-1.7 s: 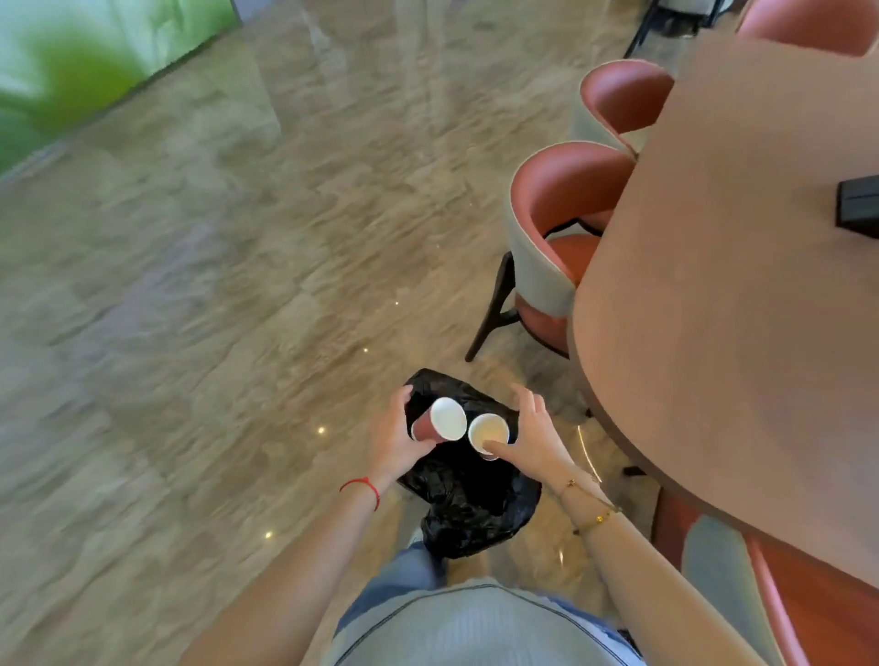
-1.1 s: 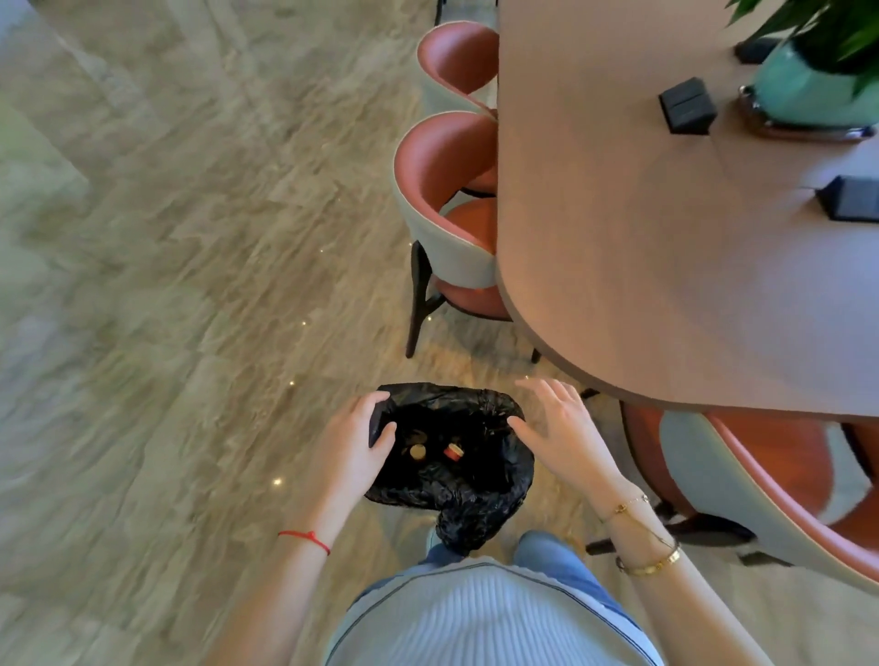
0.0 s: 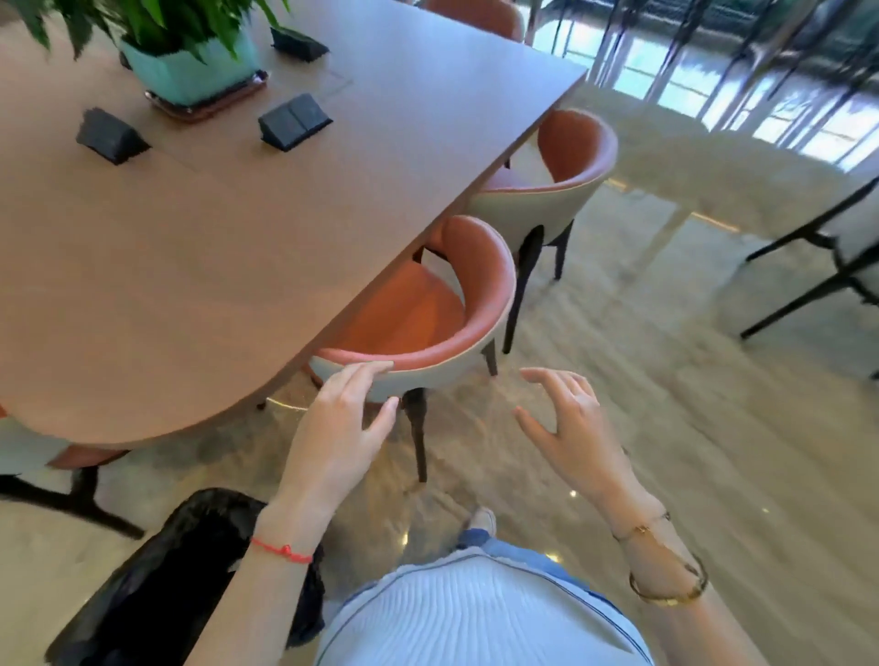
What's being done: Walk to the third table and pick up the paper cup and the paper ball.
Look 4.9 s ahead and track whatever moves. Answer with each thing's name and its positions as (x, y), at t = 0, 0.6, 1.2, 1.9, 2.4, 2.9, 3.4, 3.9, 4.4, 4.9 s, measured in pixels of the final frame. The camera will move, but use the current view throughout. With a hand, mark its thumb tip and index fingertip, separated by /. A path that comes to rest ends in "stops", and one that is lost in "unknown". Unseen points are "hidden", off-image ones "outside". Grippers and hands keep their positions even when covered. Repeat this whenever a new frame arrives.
left hand: (395, 400)/(390, 362) (611, 273)/(617, 249) (711, 125)/(718, 110) (818, 40)/(824, 29) (835, 9)/(839, 1) outside outside outside outside outside
right hand: (515, 410)/(520, 376) (705, 329)/(720, 308) (783, 179)/(798, 168) outside outside outside outside outside outside outside

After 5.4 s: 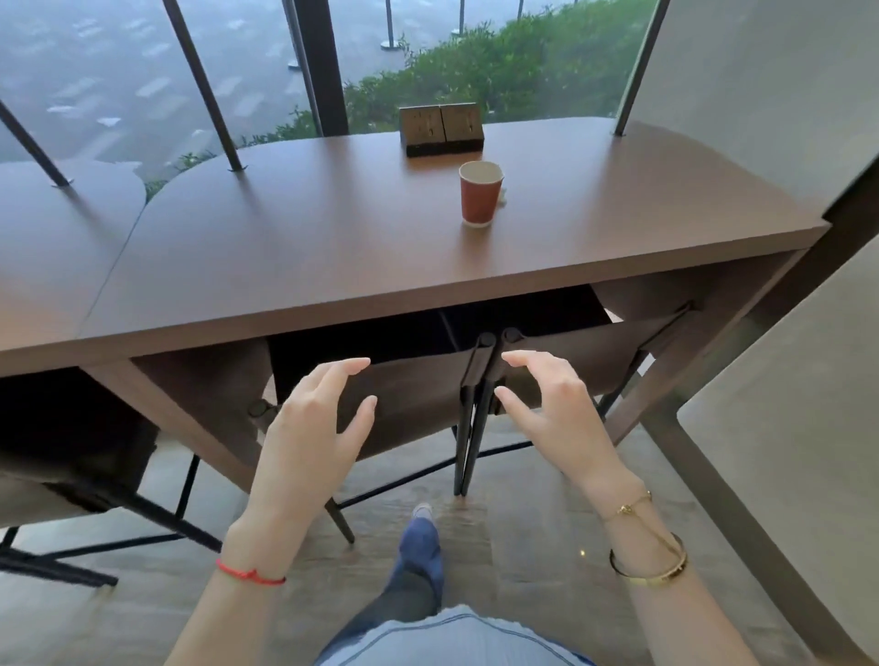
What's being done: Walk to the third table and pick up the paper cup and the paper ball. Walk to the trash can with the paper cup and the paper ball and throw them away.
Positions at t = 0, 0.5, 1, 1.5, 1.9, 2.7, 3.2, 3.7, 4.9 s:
red paper cup: (479, 192) (479, 192) (482, 187) (479, 188) (528, 219) (599, 445) outside hidden hidden
crumpled white paper ball: (503, 195) (503, 195) (517, 196) (532, 198) (601, 241) (662, 581) outside hidden hidden
left hand: (372, 401)/(365, 361) (452, 215)/(427, 170) (500, 202)/(463, 157) (500, 201)/(471, 170) (542, 239)/(525, 194) (575, 473)/(610, 416) outside unknown
right hand: (500, 391)/(503, 356) (523, 210)/(524, 191) (499, 186)/(489, 180) (536, 200)/(530, 201) (596, 247)/(591, 243) (651, 594)/(649, 574) outside unknown

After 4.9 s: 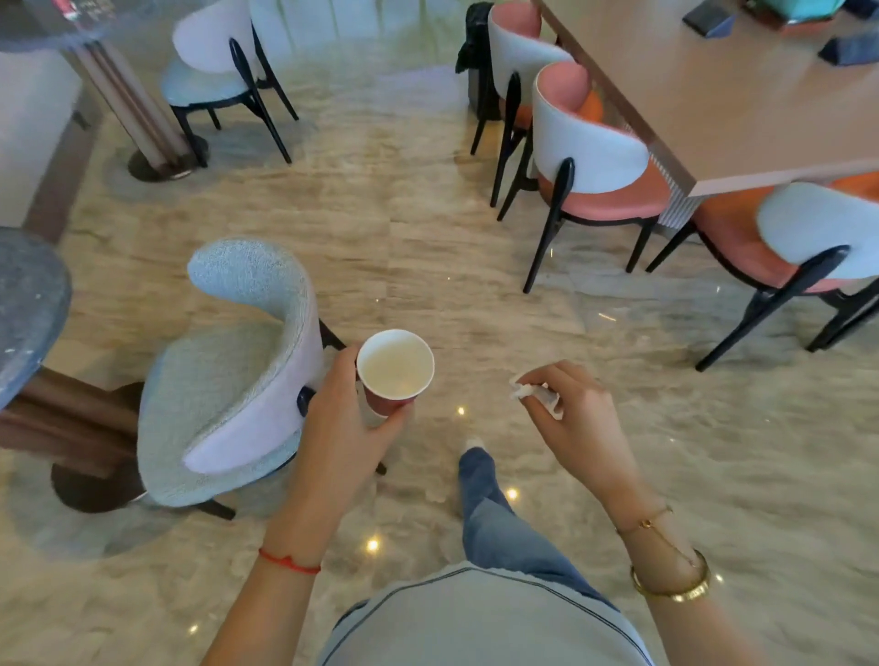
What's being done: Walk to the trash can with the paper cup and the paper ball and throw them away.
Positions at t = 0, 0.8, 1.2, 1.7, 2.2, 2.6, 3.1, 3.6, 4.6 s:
red paper cup: (394, 371) (389, 75) outside outside outside outside outside outside hidden
crumpled white paper ball: (532, 393) (463, 92) (444, 10) outside outside outside outside outside hidden
left hand: (417, 405)/(381, 349) (403, 92)/(380, 63) (395, 7)/outside outside outside outside outside outside outside
right hand: (526, 398)/(519, 390) (461, 95)/(458, 91) (442, 13)/(440, 11) outside outside outside outside outside outside

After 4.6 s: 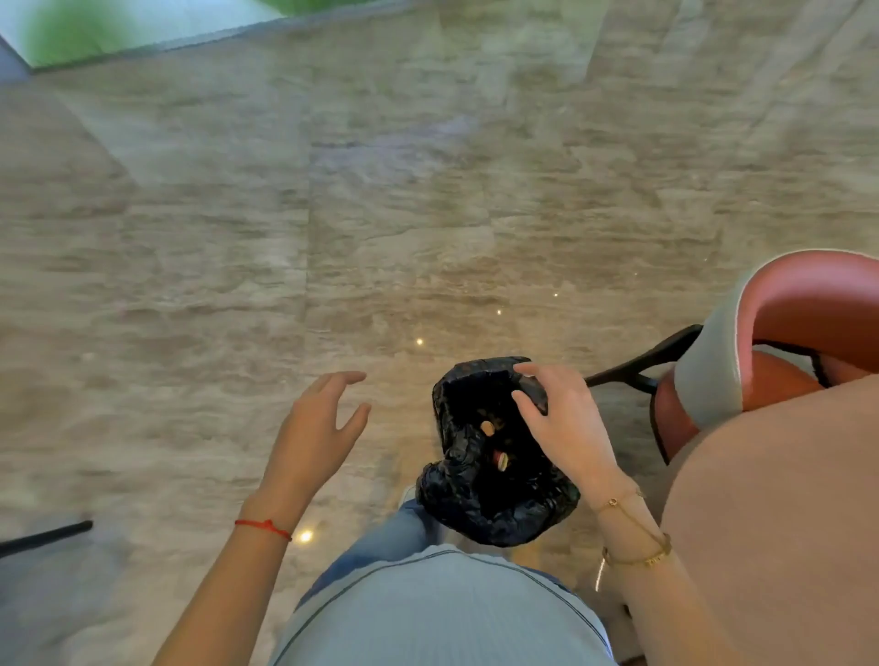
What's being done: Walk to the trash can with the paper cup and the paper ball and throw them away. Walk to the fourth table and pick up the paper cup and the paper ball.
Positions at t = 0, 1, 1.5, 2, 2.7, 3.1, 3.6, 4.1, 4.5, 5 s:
left hand: (367, 404)/(364, 374) outside unknown
right hand: (516, 392)/(518, 365) outside outside outside unknown

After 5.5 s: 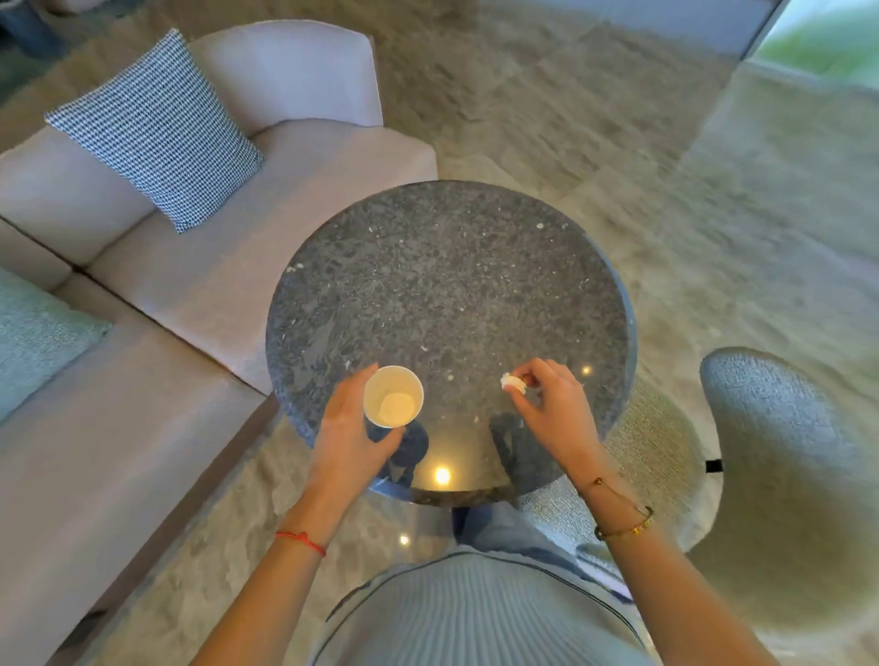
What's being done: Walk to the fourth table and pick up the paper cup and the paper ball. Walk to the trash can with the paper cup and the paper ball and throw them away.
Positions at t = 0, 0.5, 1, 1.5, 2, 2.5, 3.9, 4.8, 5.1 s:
red paper cup: (393, 398) (422, 521) outside outside outside outside hidden hidden hidden
crumpled white paper ball: (514, 383) (571, 571) outside outside outside outside hidden hidden hidden
left hand: (405, 427)/(375, 368) (430, 577)/(413, 491) outside outside outside outside outside unknown
right hand: (507, 387)/(514, 382) (559, 579)/(567, 574) outside outside outside outside outside unknown

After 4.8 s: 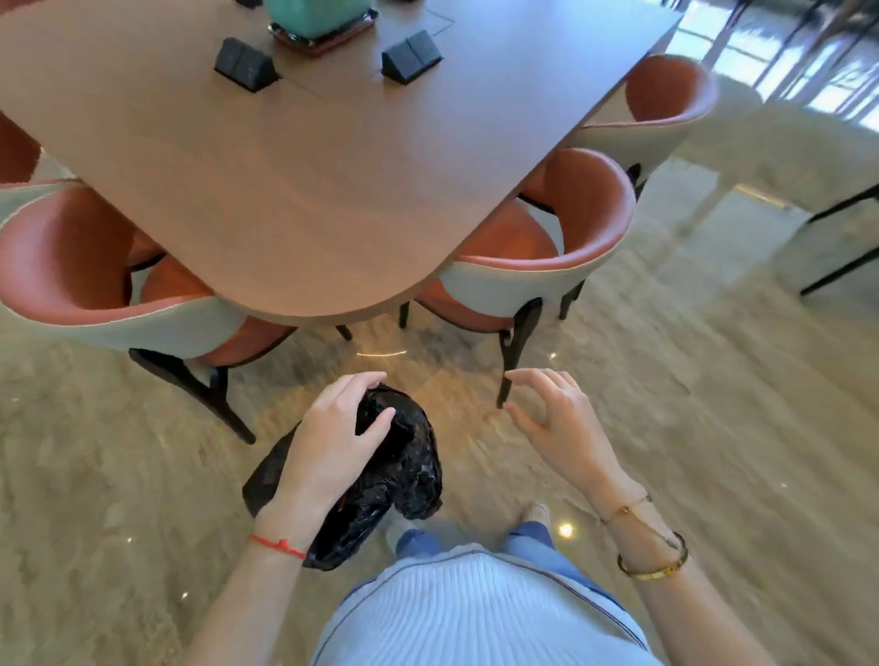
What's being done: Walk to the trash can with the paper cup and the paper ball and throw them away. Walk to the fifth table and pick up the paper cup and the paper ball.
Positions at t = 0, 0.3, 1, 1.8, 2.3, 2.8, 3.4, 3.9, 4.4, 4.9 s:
left hand: (389, 408)/(384, 374) (575, 389)/(573, 351) outside outside outside outside outside outside outside outside
right hand: (506, 405)/(507, 379) (685, 430)/(691, 403) outside outside outside outside outside outside outside outside

